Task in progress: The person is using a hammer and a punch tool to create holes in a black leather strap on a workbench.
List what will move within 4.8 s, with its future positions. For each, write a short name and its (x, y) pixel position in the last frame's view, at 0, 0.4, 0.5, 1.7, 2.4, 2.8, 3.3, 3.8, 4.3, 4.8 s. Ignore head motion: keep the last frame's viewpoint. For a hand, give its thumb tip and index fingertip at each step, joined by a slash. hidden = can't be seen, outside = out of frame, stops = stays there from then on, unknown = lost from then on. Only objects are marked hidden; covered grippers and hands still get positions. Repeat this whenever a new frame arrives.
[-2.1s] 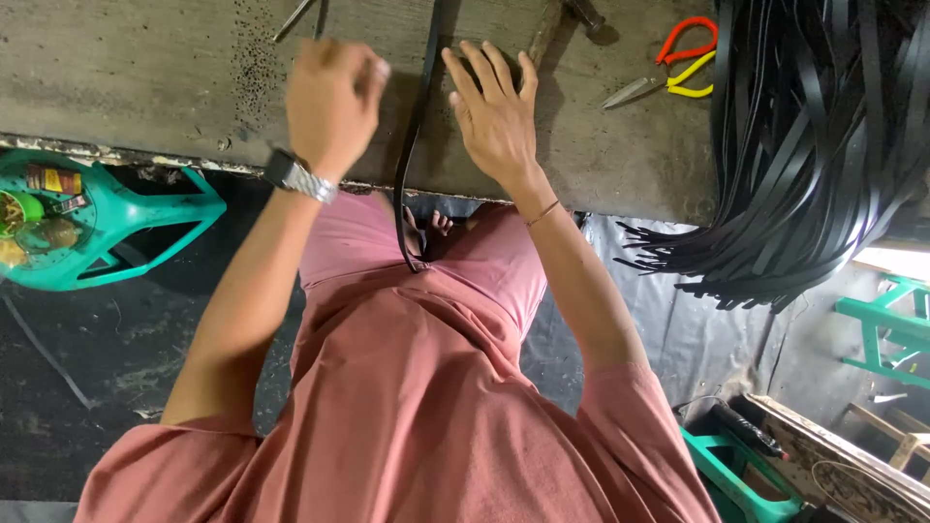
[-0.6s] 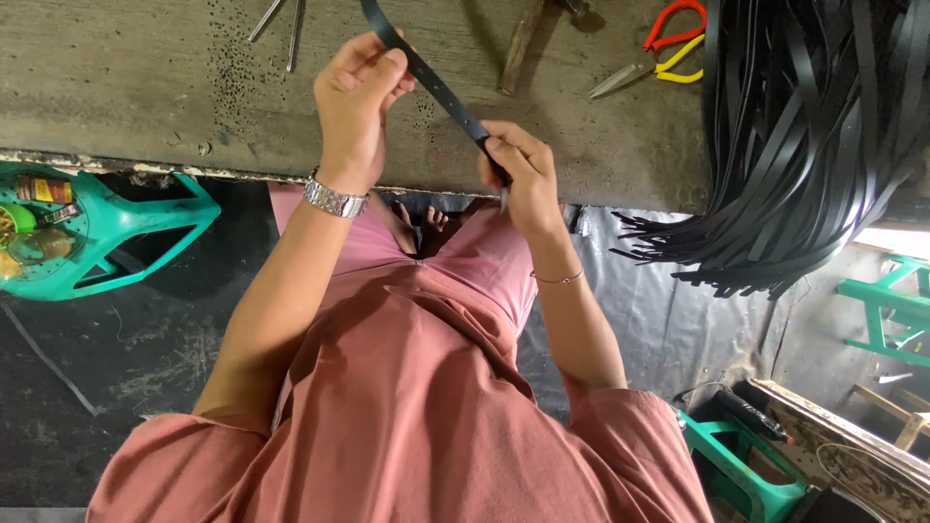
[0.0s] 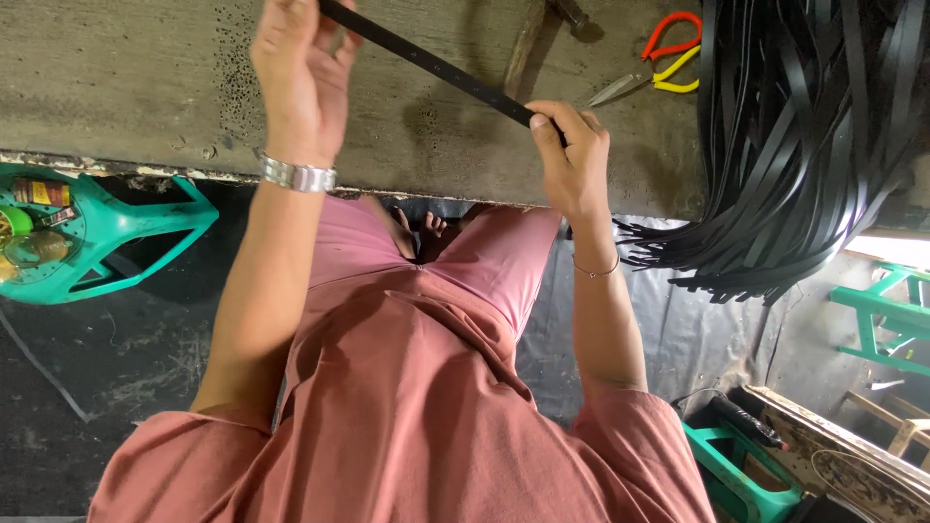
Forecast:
black leather strap: (424, 60) outside outside hidden hidden hidden hidden hidden hidden hidden
black leather strap: hidden hidden hidden hidden hidden hidden (720, 224) (605, 108) (425, 29) (421, 8)
left hand: outside outside outside outside (573, 153)/(588, 161) (666, 237)/(677, 244) (681, 251)/(682, 253) (516, 178)/(518, 174) (412, 140)/(404, 108) (432, 129)/(420, 107)
right hand: (541, 120)/(524, 115) (565, 66)/(552, 63) (556, 36)/(547, 39) outside (667, 195)/(674, 184) (727, 266)/(755, 265) (688, 253)/(682, 252) (624, 104)/(600, 101) outside (424, 73)/(413, 43)

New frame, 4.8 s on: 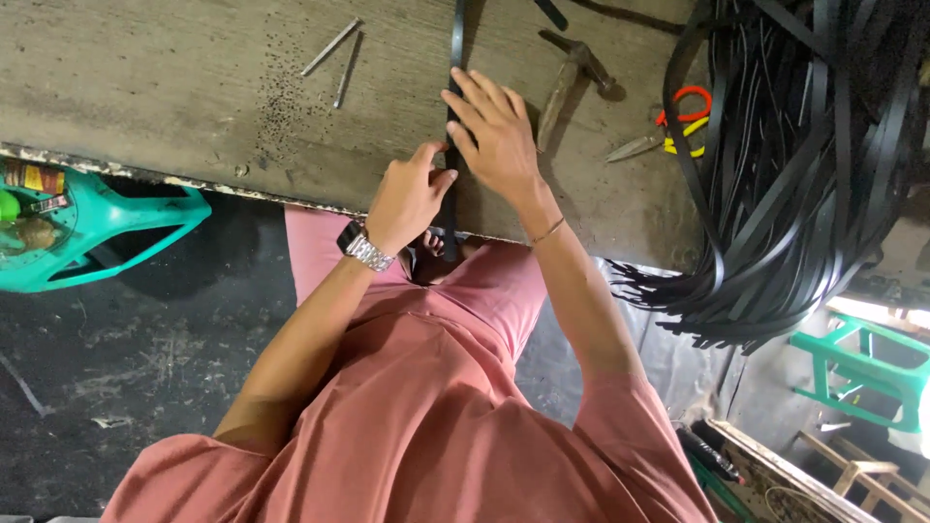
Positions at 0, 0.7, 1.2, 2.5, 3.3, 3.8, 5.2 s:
black leather strap: (456, 61) (463, 94) stops
wooden-handled hammer: (564, 84) (564, 84) (564, 84) (564, 84) (564, 84) (575, 85) (577, 109)
metal hole punch: (347, 70) (347, 70) (368, 54) (449, 115) (460, 123) stops
left hand: (453, 172)/(443, 149) (351, 91)/(330, 81) (356, 82)/(354, 80) (461, 131)/(453, 123) (457, 135)/(460, 136) (447, 135)/(464, 141) (465, 133)/(467, 132)
right hand: (452, 121)/(444, 91) (452, 154)/(461, 111) (443, 173)/(451, 112) (457, 163)/(462, 113) (527, 122)/(545, 98) (554, 115)/(589, 87) (452, 167)/(465, 143)

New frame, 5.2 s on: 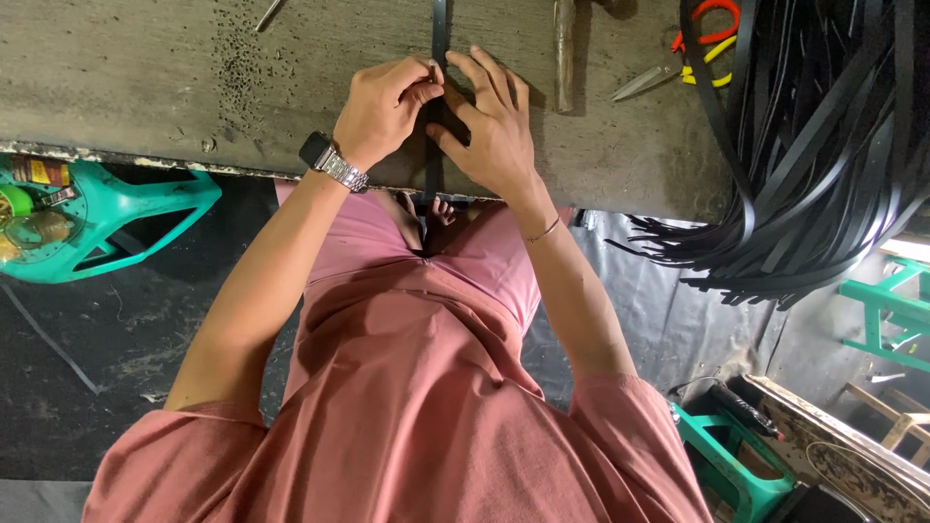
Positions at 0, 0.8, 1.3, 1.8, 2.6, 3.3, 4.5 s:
wooden-handled hammer: (564, 41) (565, 24) (550, 92) (505, 95) (547, 55) stops
metal hole punch: (433, 73) (438, 81) (444, 88) (444, 94) (438, 85) (409, 68) (413, 67)
right hand: (429, 125)/(443, 95) (554, 76)/(570, 31) (519, 133)/(531, 132) (514, 133)/(533, 154) (435, 109)/(446, 93) (425, 142)/(434, 86) (426, 141)/(434, 86)

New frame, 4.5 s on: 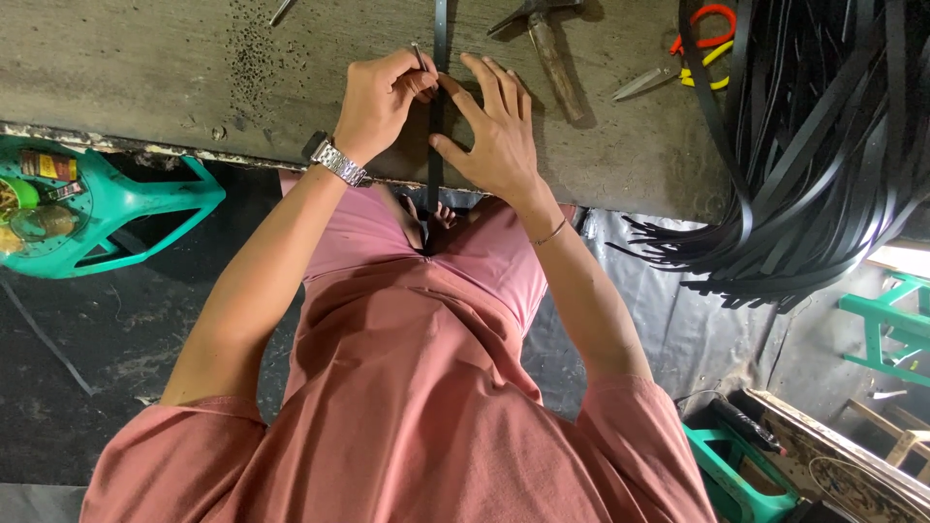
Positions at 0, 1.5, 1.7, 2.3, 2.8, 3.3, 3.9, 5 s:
wooden-handled hammer: (551, 52) (501, 82) (576, 44) (576, 49) (576, 49) (576, 49) (571, 30) (498, 95)
metal hole punch: (421, 61) (451, 80) (444, 96) (404, 36) (419, 59) (428, 65) (438, 78) (437, 95)
left hand: (432, 71)/(432, 78) (447, 94)/(439, 102) (442, 100)/(440, 99) (406, 48)/(421, 61) (433, 70)/(431, 76) (433, 80)/(438, 83) (440, 88)/(443, 90) (443, 93)/(432, 103)
right hand: (432, 134)/(441, 81) (491, 123)/(512, 134) (550, 68)/(576, 88) (428, 113)/(434, 76) (424, 127)/(436, 71) (434, 118)/(449, 65) (551, 68)/(566, 80) (511, 121)/(533, 141)

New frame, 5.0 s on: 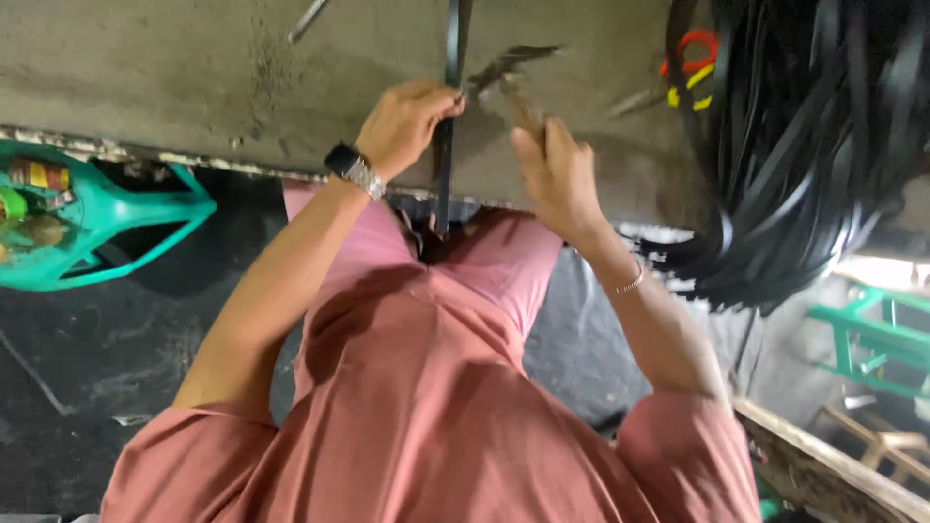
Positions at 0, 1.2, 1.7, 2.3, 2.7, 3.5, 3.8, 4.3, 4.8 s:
wooden-handled hammer: (519, 99) (595, 56) (595, 56) (595, 56) (589, 46) (528, 111) (585, 111) (644, 96) (597, 76)
metal hole punch: (459, 97) (432, 54) (445, 66) (450, 72) (463, 90) (451, 103) (463, 96) stops
left hand: (465, 95)/(455, 105) (439, 48)/(442, 55) (455, 75)/(459, 77) (457, 84)/(463, 88) (464, 100)/(470, 96) (458, 98)/(455, 111) (461, 100)/(461, 101) (465, 100)/(462, 97) (466, 102)/(467, 94)
right hand: (530, 123)/(550, 143) (449, 133)/(456, 75) (446, 136)/(457, 81) (455, 130)/(467, 75) (584, 73)/(603, 67) (536, 132)/(555, 155) (565, 141)/(577, 151) (601, 128)/(600, 131) (510, 103)/(522, 65)

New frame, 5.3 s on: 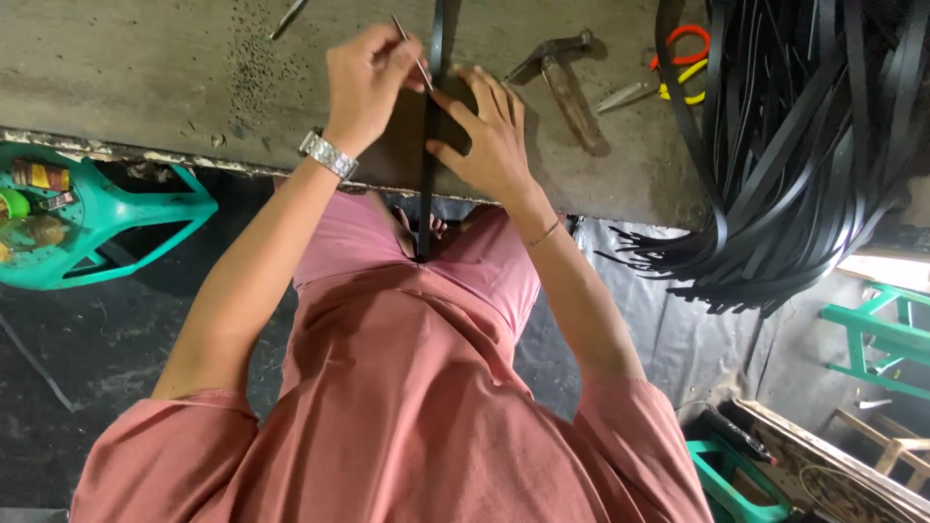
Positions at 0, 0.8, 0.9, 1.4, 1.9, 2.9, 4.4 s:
wooden-handled hammer: (567, 89) (567, 89) (567, 89) (567, 89) (558, 75) (577, 60) (559, 72)
metal hole punch: (413, 55) (423, 65) (423, 66) (435, 74) (445, 80) (446, 85) (425, 72)
left hand: (416, 42)/(419, 55) (433, 70)/(434, 77) (430, 71)/(435, 77) (438, 81)/(442, 87) (444, 91)/(444, 92) (444, 95)/(445, 89) (440, 85)/(438, 84)
right hand: (428, 140)/(433, 91) (424, 147)/(443, 92) (424, 148)/(444, 95) (425, 149)/(446, 94) (563, 98)/(574, 98) (556, 93)/(566, 129) (422, 148)/(439, 89)

